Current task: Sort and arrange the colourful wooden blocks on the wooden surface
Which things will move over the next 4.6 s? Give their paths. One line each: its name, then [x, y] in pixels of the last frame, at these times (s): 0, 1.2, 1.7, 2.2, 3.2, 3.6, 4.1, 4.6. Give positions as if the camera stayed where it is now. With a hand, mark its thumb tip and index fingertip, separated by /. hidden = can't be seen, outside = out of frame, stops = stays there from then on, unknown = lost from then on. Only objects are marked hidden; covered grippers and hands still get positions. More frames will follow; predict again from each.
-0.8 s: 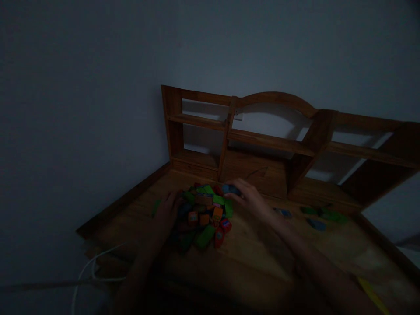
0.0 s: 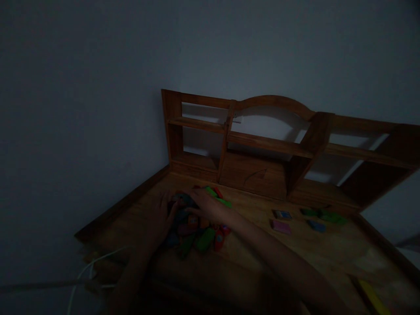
blue rectangular block: [186, 200] [190, 209] [190, 209] hidden hidden hidden hidden hidden
bunch of green blocks: [332, 218] hidden hidden hidden [194, 201] [203, 210] [204, 208] [200, 211]
left hand: [176, 206]/[174, 194] [194, 234]/[193, 214] [194, 233]/[193, 214] [194, 234]/[193, 214] [192, 233]/[192, 213] [193, 232]/[194, 216] stops

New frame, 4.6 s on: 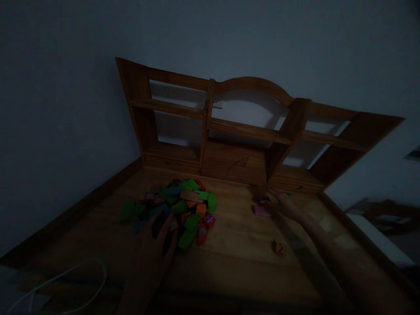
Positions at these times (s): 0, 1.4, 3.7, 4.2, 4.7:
blue patterned block: hidden [271, 194] [190, 213] stops
green triangular block: [287, 194] hidden hidden hidden [285, 217]
right hand: [264, 200]/[259, 189] [267, 193]/[268, 187] unknown

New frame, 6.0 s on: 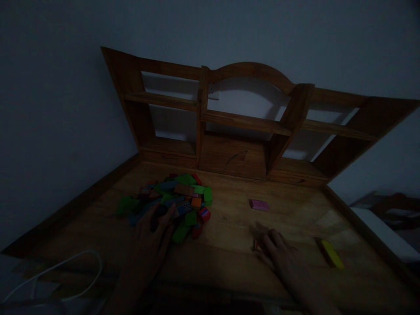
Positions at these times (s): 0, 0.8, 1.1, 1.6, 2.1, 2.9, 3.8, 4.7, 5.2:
orange printed cube: [257, 245] [248, 230] [232, 224] [203, 211] [169, 197] hidden hidden hidden hidden
long yellow block: [332, 255] [332, 255] [332, 255] [332, 255] [332, 255] [332, 255] [332, 255] [283, 221] [261, 206]
left hand: [171, 225]/[174, 206] [170, 226]/[173, 206] [170, 225]/[174, 207] [170, 226]/[174, 206] [169, 226]/[169, 205] [162, 224]/[162, 204] [169, 220]/[152, 200] [156, 226]/[149, 210] [158, 226]/[150, 209]
right hand: [261, 250]/[259, 241] [249, 233]/[249, 226] [253, 230]/[245, 224] [257, 223]/[249, 218] [168, 191]/[174, 195] unknown

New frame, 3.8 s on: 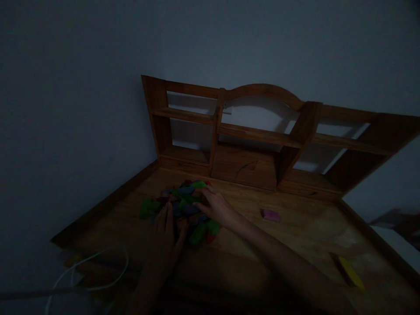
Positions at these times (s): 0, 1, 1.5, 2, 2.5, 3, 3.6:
long yellow block: [351, 272] [296, 232] [273, 215] [265, 210] [185, 196] [180, 201] [182, 215]
flat pink block: [271, 215] [271, 215] [266, 216] [263, 215] [171, 197] [164, 205] [161, 206]
left hand: [186, 223]/[173, 203] [175, 227]/[170, 212] [177, 227]/[170, 212] [175, 227]/[170, 212] [173, 227]/[168, 210] [173, 226]/[168, 212] [183, 226]/[178, 206]

